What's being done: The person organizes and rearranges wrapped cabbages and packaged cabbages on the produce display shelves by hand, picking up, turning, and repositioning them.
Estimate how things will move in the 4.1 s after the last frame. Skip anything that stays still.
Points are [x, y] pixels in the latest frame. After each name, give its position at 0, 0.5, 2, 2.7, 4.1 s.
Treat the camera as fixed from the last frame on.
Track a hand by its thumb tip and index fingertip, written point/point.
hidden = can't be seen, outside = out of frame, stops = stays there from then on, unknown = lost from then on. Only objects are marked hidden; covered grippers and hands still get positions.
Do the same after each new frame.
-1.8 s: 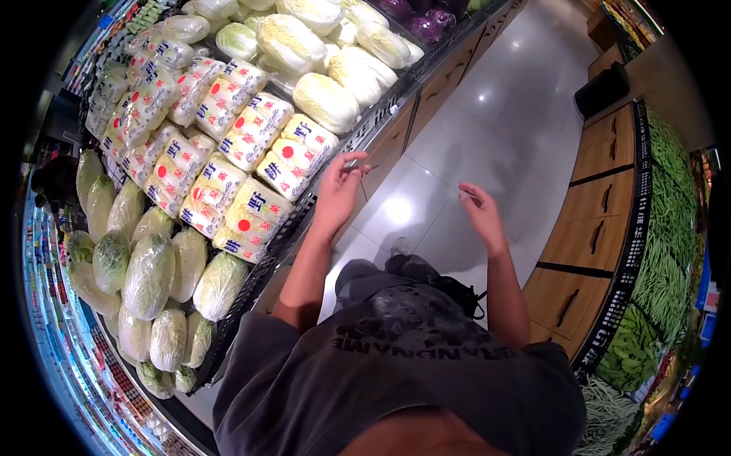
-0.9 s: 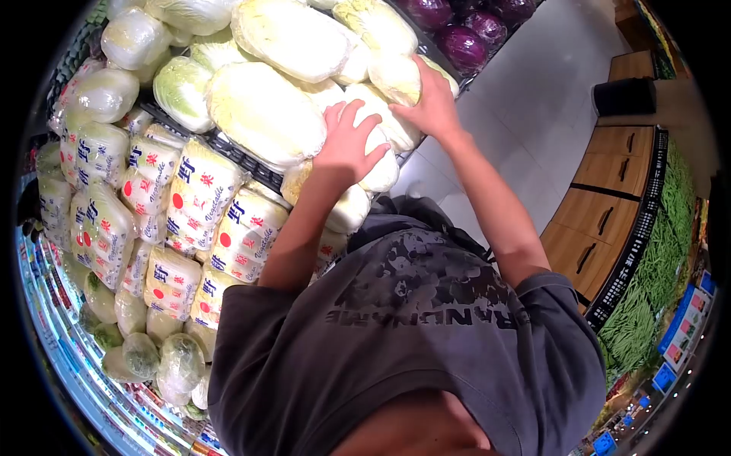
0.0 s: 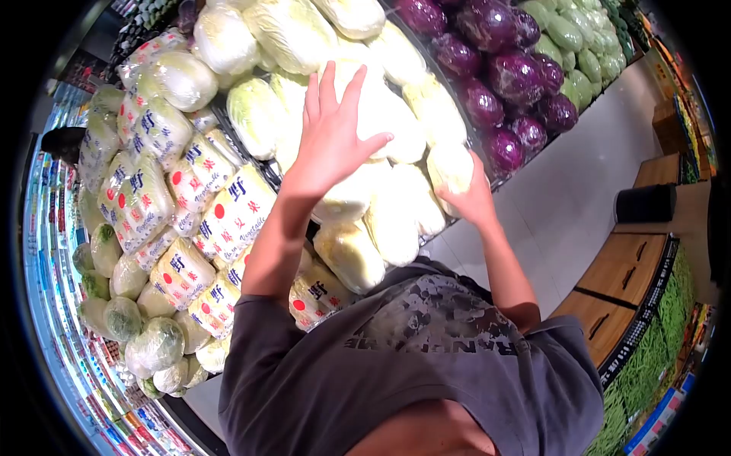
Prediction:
small wrapped napa cabbage: [450, 171] [459, 172] [527, 184] [508, 155] [371, 129]
pale wrapped napa cabbage: [379, 116] [376, 116] [456, 172] [455, 179] [450, 180]
large wrapped napa cabbage: [333, 182] [333, 182] [333, 182] [333, 182] [330, 163]
left hand: [378, 130]/[358, 69] [385, 93]/[353, 59] [470, 160]/[456, 134] [464, 172]/[452, 146] [357, 174]/[287, 144]
right hand: [438, 191]/[470, 150] [445, 188]/[464, 151] [506, 196]/[520, 172] [498, 173]/[507, 141] [364, 153]/[393, 96]

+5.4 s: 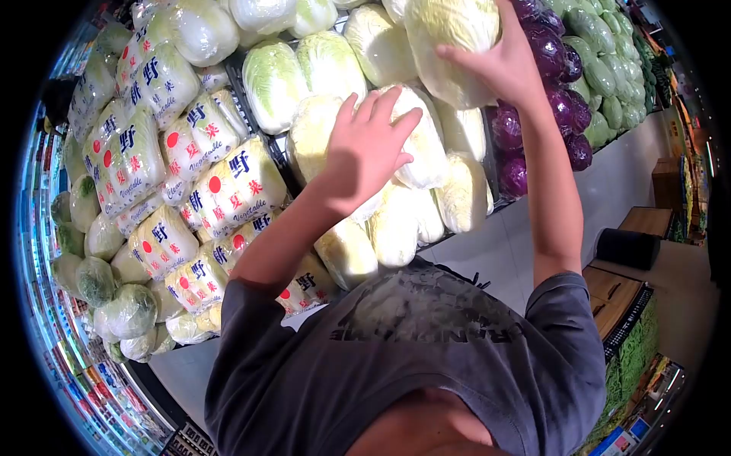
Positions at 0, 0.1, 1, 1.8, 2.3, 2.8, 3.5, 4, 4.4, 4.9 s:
pale wrapped napa cabbage: [463, 192] [463, 192] [463, 192] [461, 189] [461, 188] [462, 191] [459, 209] stops
yellowish wrapped napa cabbage: [452, 46] [465, 73] [461, 103] stops
left hand: [405, 151]/[415, 111] [407, 154]/[417, 112] [402, 146]/[425, 107] [407, 270]/[421, 245] [405, 268]/[420, 240] [420, 241]/[425, 223] [413, 234]/[411, 223] [397, 260]/[407, 244] [373, 257]/[332, 238] [370, 252]/[331, 231]
right hand: [438, 49]/outside [454, 82]/[491, 29] [449, 117]/[482, 60] [449, 215]/[487, 170] [448, 216]/[486, 168] [448, 212]/[489, 176] [408, 237]/[414, 198] [404, 232]/[409, 200] [402, 234]/[405, 200] [399, 240]/[415, 195]

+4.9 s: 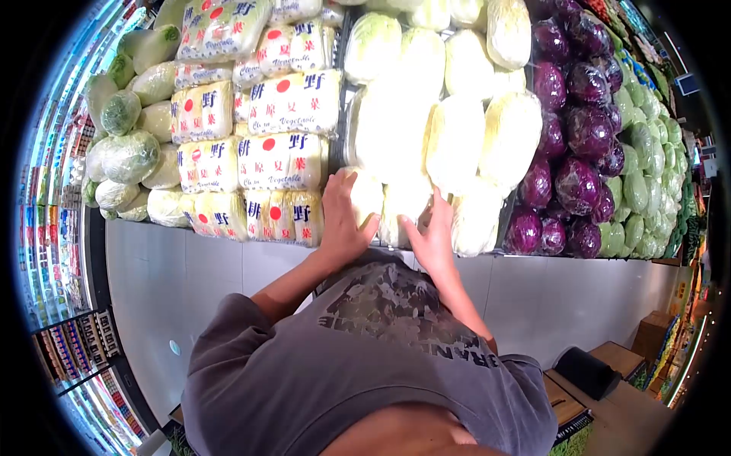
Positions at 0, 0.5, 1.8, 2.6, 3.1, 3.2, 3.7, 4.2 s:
large wrapped napa cabbage: [394, 128] [394, 128] [371, 124] [369, 127] [371, 129] [371, 128] [369, 129] [366, 120]
slender wrapped napa cabbage: [508, 31] [508, 31] [433, 77] [416, 84] [438, 43] [439, 38] [417, 51] [410, 35]
left hand: [374, 217]/[354, 175] [401, 90]/[376, 36] [376, 113]/[395, 87] [370, 117]/[391, 89] [369, 124]/[389, 96] [367, 124]/[390, 95] [362, 126]/[388, 95] [363, 13]/outside
right hand: [403, 220]/[436, 191] [495, 66]/[519, 42] [415, 82]/[472, 43] [406, 90]/[456, 53] [425, 48]/[465, 14] [427, 40]/[471, 13] [402, 64]/[427, 29] [396, 10]/outside

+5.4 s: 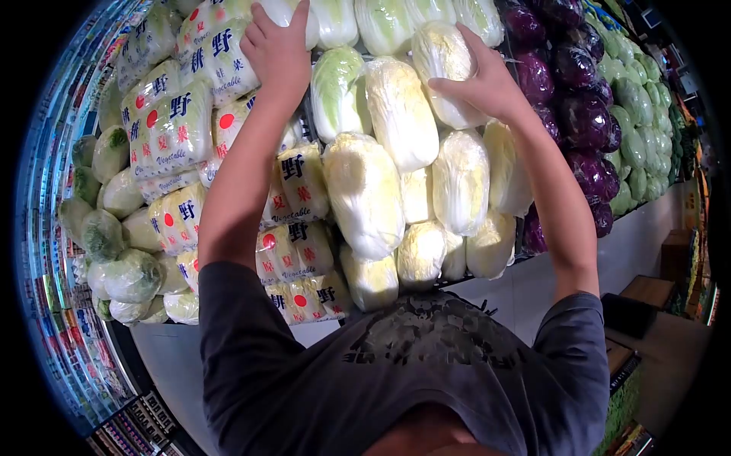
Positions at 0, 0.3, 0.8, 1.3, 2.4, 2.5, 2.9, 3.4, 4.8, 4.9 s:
wrapped napa cabbage: [288, 17] [288, 19] [281, 8] [302, 18] [316, 75] [322, 86] [331, 101] stops
long greenish wrapped napa cabbage: outside outside outside outside outside outside outside outside [506, 61] [513, 62]
left hand: [301, 43]/[301, 2] [307, 47]/[307, 5] [314, 33]/outside [319, 46]/outside [330, 125]/[287, 72] [332, 133]/[293, 82] [317, 113]/[298, 75] [342, 91]/[328, 56] outside outside
right hand: [436, 81]/[460, 27] [445, 86]/[475, 42] [443, 77]/[483, 29] outside/[334, 28] [325, 112]/[335, 58] [330, 117]/[335, 66] outside outside [533, 70]/[528, 63] [534, 72]/[534, 69]

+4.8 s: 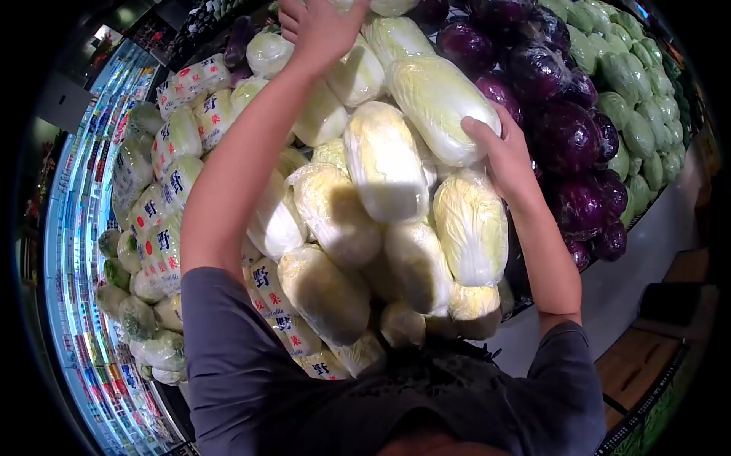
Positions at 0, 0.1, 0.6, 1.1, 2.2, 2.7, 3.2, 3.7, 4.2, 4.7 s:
long greenish wrapped napa cabbage: [443, 108] [452, 105] [448, 128] stops
broad green wrapped napa cabbage: [339, 8] [342, 9] outside outside [264, 99] [278, 117] stops
pale green wrapped napa cabbage: [392, 6] [392, 6] [392, 6] outside [327, 51] [341, 42] [332, 63] [337, 66] [337, 66] [331, 63]
left hand: [364, 6]/outside outside outside outside [280, 132]/[228, 97] [301, 137]/[240, 99] [288, 159]/[237, 120] [286, 166]/[246, 133] [294, 159]/[266, 134] [300, 113]/[228, 90]
right hand: [462, 119]/[469, 101] [465, 120]/[479, 104] [408, 54]/[441, 20] outside [317, 75]/[330, 33] [329, 75]/[356, 24] [334, 101]/[353, 24] [351, 143]/[365, 71] [383, 177]/[382, 122] [322, 92]/[358, 26]

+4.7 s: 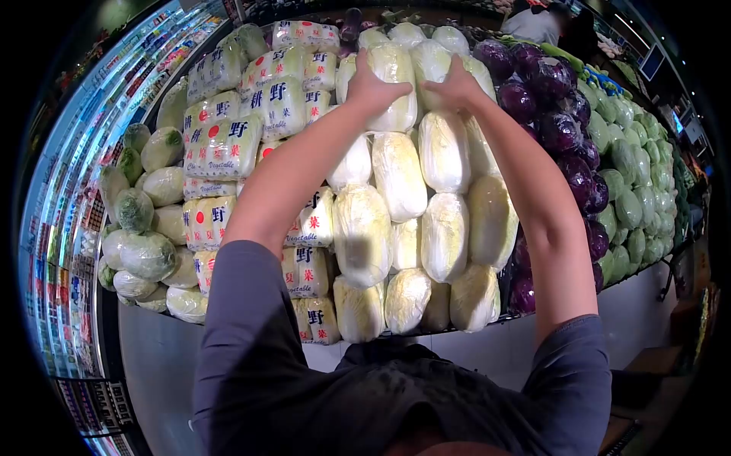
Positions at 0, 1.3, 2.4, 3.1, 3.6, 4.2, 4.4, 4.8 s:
broad green wrapped napa cabbage: [391, 87] [354, 66] [354, 67] stops
pale green wrapped napa cabbage: [433, 73] [408, 75] [401, 85] [400, 91] stops
left hand: [409, 91]/[359, 51] [367, 59]/[329, 41] [370, 75]/[324, 57] [302, 238]/[297, 203] [320, 299]/[292, 275] [292, 351]/[282, 330] [271, 352]/[245, 330] [264, 355]/[245, 332]
right hand: [421, 88]/[457, 59] [394, 68]/[437, 58] [393, 115]/[432, 68] [434, 191]/[428, 148] [384, 283]/[351, 256] [285, 279]/[255, 232] [243, 226]/[224, 167] [227, 181]/[210, 124]

